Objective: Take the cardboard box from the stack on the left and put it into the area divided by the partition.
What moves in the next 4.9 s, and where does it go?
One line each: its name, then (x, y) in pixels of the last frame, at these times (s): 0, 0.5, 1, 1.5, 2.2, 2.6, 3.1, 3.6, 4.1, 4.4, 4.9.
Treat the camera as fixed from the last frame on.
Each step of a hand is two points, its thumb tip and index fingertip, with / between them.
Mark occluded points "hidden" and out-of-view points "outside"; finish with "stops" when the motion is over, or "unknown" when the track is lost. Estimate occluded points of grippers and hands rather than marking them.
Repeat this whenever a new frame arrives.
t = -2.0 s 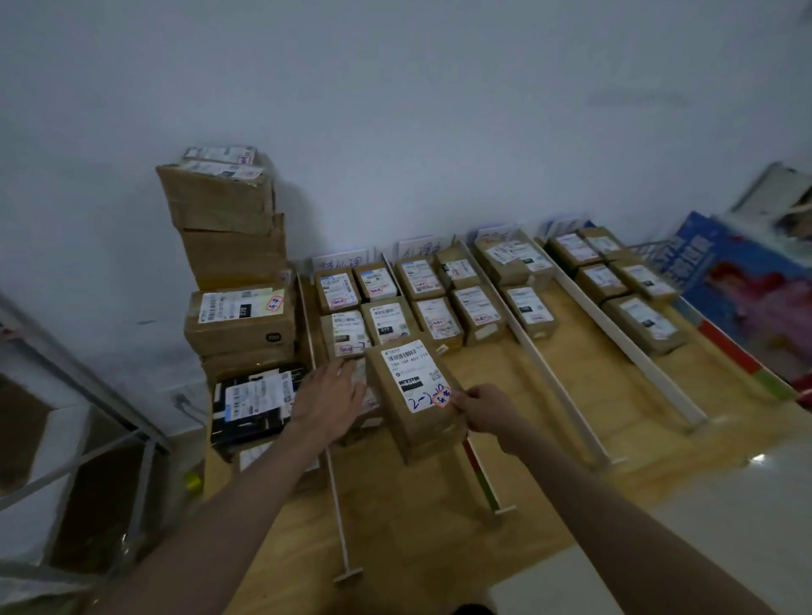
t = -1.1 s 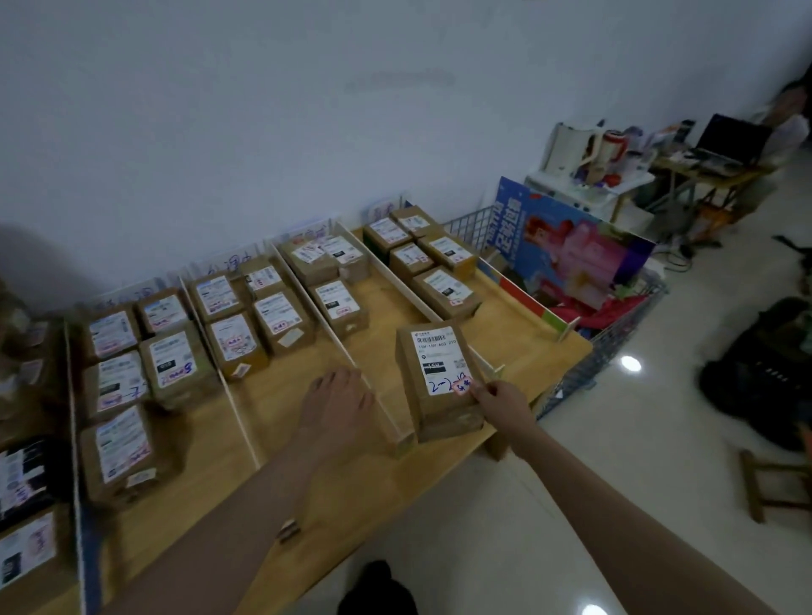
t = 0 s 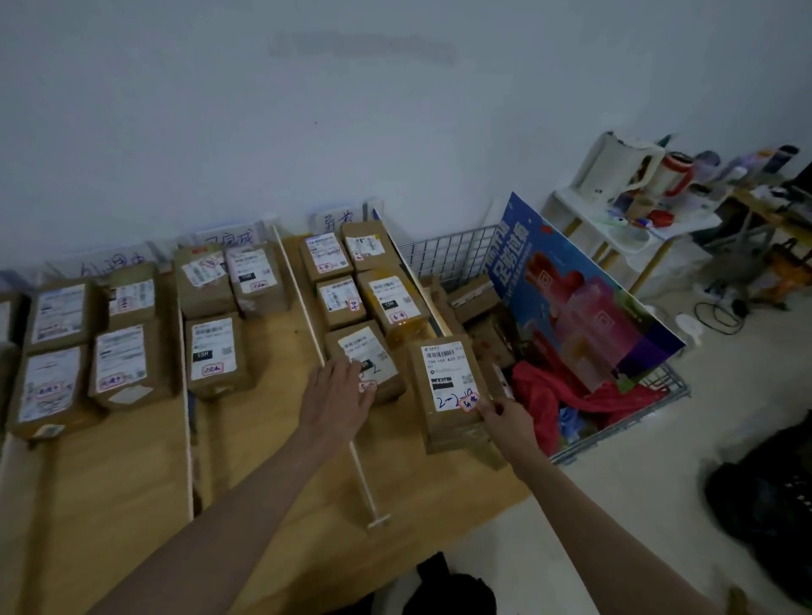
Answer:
cardboard box marked 2-2: (449, 391) (436, 368) (428, 364) (433, 365) (261, 419) stops
left hand: (369, 382)/(357, 366) (383, 382)/(362, 364) (382, 388)/(363, 372) (309, 401)/(278, 384) outside outside outside outside outside outside outside
right hand: (479, 400)/(481, 414) (462, 365)/(468, 380) (451, 368)/(457, 374) (408, 346)/(407, 334) outside outside outside outside outside outside outside

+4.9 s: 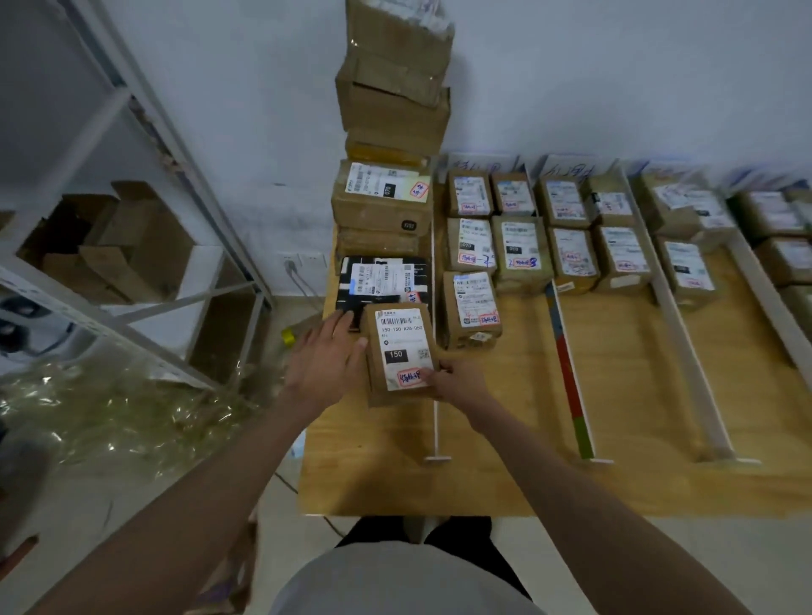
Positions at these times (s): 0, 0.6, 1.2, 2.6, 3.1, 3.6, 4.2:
small cardboard box labeled 150: (400, 351) (549, 312) (529, 315) stops
black box with white label: (383, 284) (383, 284) (383, 284) (386, 288) (372, 318) (362, 332) (373, 304)
left hand: (361, 336)/(348, 311) (479, 308)/(463, 284) (478, 309)/(462, 289) (361, 295)/(347, 274) (343, 317)/(330, 304) (344, 334)/(319, 298) (338, 303)/(330, 303)
right hand: (422, 370)/(421, 370) (575, 328)/(570, 330) (548, 322)/(553, 330) (431, 306)/(428, 284) (397, 328)/(390, 318) (380, 345)/(393, 341) (390, 322)/(398, 324)

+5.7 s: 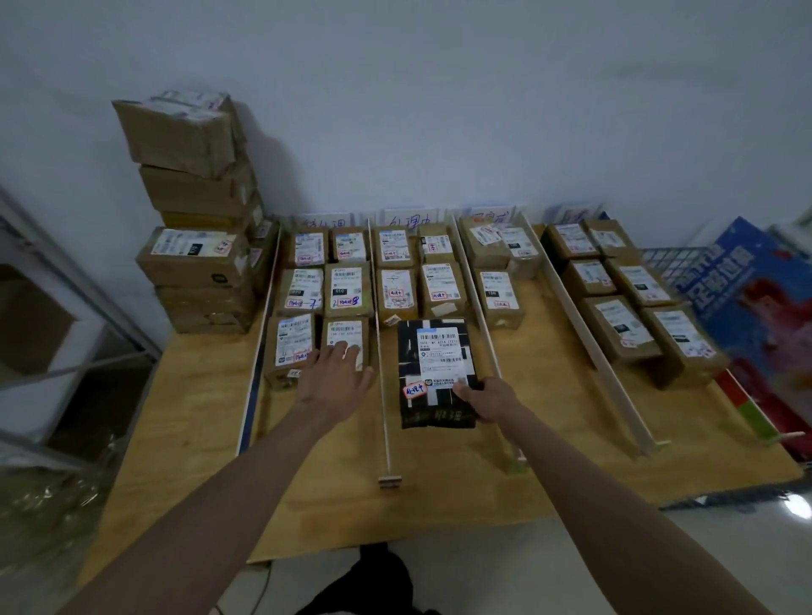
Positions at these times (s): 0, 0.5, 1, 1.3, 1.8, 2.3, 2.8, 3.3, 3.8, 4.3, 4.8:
black box with white label: (435, 370) (416, 354) (411, 348) (409, 346) (403, 351) stops
cardboard box labeled 032: (178, 134) (178, 134) (178, 134) (178, 134) (178, 134) (178, 134) (178, 134) (177, 135) (186, 140) (155, 137) (178, 202)
left hand: (370, 364)/(356, 345) (362, 326)/(351, 310) (361, 330)/(350, 318) (359, 334)/(347, 317) (320, 353)/(304, 331) (217, 323)/(205, 315) (102, 189)/(92, 168) (110, 90)/(97, 78) (129, 92)/(124, 112) (93, 86)/(83, 92) (125, 138)/(135, 134)
right hand: (453, 383)/(461, 393) (429, 360)/(436, 367) (425, 358)/(432, 362) (432, 347)/(450, 347) (426, 319)/(434, 300) (326, 292)/(337, 266) (213, 179)/(232, 167) (193, 105)/(221, 115) (200, 120)/(209, 129) (139, 138)/(199, 124) (181, 202)/(187, 203)

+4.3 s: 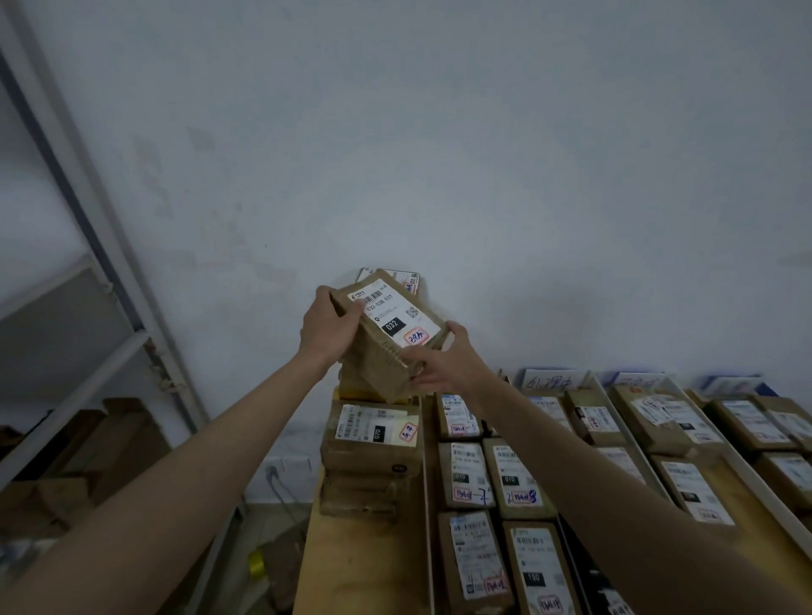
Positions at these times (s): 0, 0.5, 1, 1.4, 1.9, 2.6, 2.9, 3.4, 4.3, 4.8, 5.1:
cardboard box labeled 032: (387, 332) (420, 412) (541, 547) outside outside outside outside (753, 491) (746, 489) stops
left hand: (361, 297)/(345, 298) (404, 360)/(401, 349) (503, 520)/(489, 482) outside/(602, 572) outside outside/(782, 551) (801, 550)/(758, 522) (771, 529)/(729, 508) (783, 540)/(739, 518) (765, 606)/(705, 570) outside
right hand: (403, 352)/(440, 326) (455, 433)/(449, 427) (582, 588)/(579, 576) outside outside outside outside (788, 506)/(785, 509) outside outside/(795, 522) outside/(747, 602)

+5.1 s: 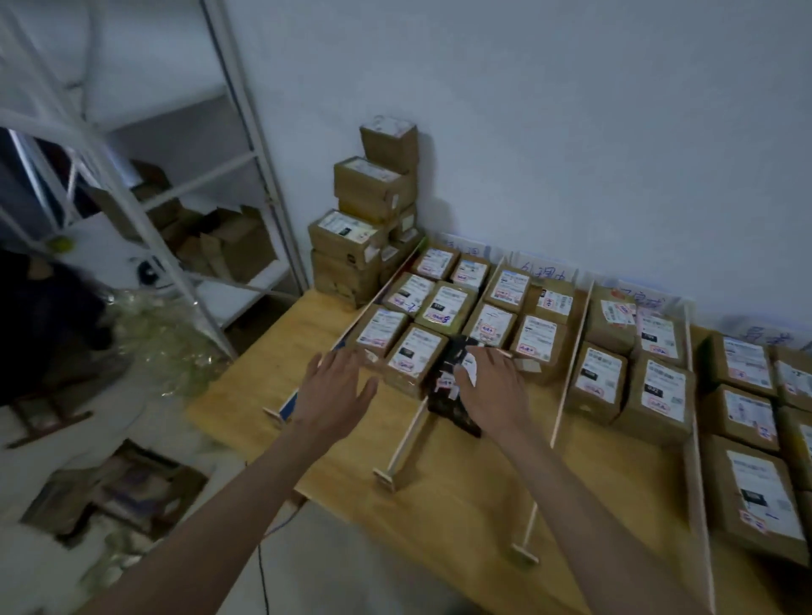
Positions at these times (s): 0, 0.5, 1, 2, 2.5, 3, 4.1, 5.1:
cardboard box with red-marked label: (373, 186) (373, 186) (373, 186) (374, 187) (353, 194) (364, 231) (428, 348) (526, 415)
left hand: (374, 377)/(364, 351) (277, 328)/(270, 309) (287, 259)/(285, 246) (344, 163)/(345, 172) (331, 152)/(337, 159) (335, 189)/(344, 191) (385, 338)/(396, 323) (468, 386)/(468, 370)
right hand: (459, 363)/(469, 347) (348, 325)/(365, 312) (345, 255)/(360, 249) (383, 173)/(391, 180) (343, 178)/(356, 198) (354, 227)/(356, 243) (422, 364)/(414, 373) (540, 428)/(534, 445)

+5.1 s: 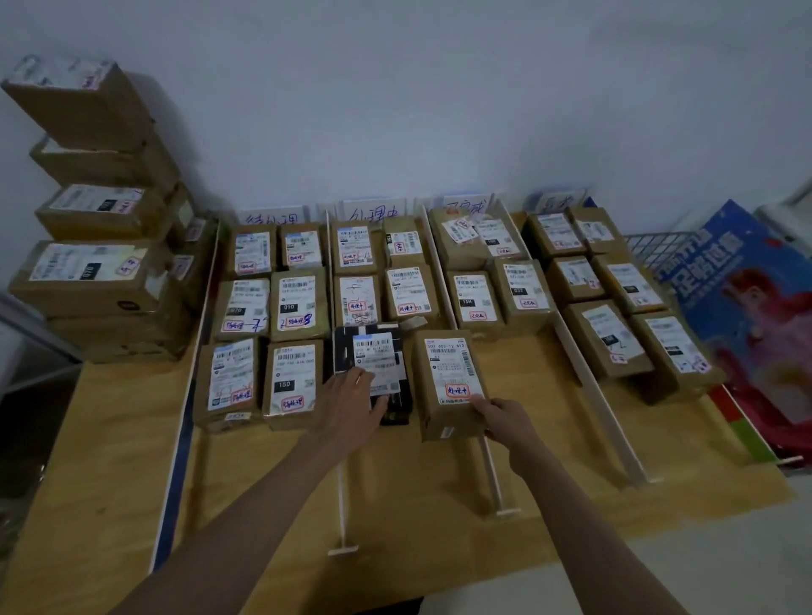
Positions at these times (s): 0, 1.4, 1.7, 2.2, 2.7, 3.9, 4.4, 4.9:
cardboard box with red-marked label: (449, 383) (438, 364) stops
cardboard box labeled 070: (93, 276) (93, 276) (93, 276) (93, 276) (93, 276) (76, 298) (92, 322) (219, 342)
left hand: (384, 392)/(373, 371) (332, 390)/(319, 367) (245, 446)/(230, 416) (79, 457)/(64, 429) outside (9, 263)/(2, 249) (26, 277)/(31, 252) (116, 351)/(127, 331)
right hand: (473, 393)/(472, 408) (437, 382)/(445, 357) (370, 426)/(383, 385) (214, 412)/(238, 379) (103, 331)/(140, 310) (64, 282)/(103, 292) (67, 328)/(94, 336) (199, 364)/(226, 383)

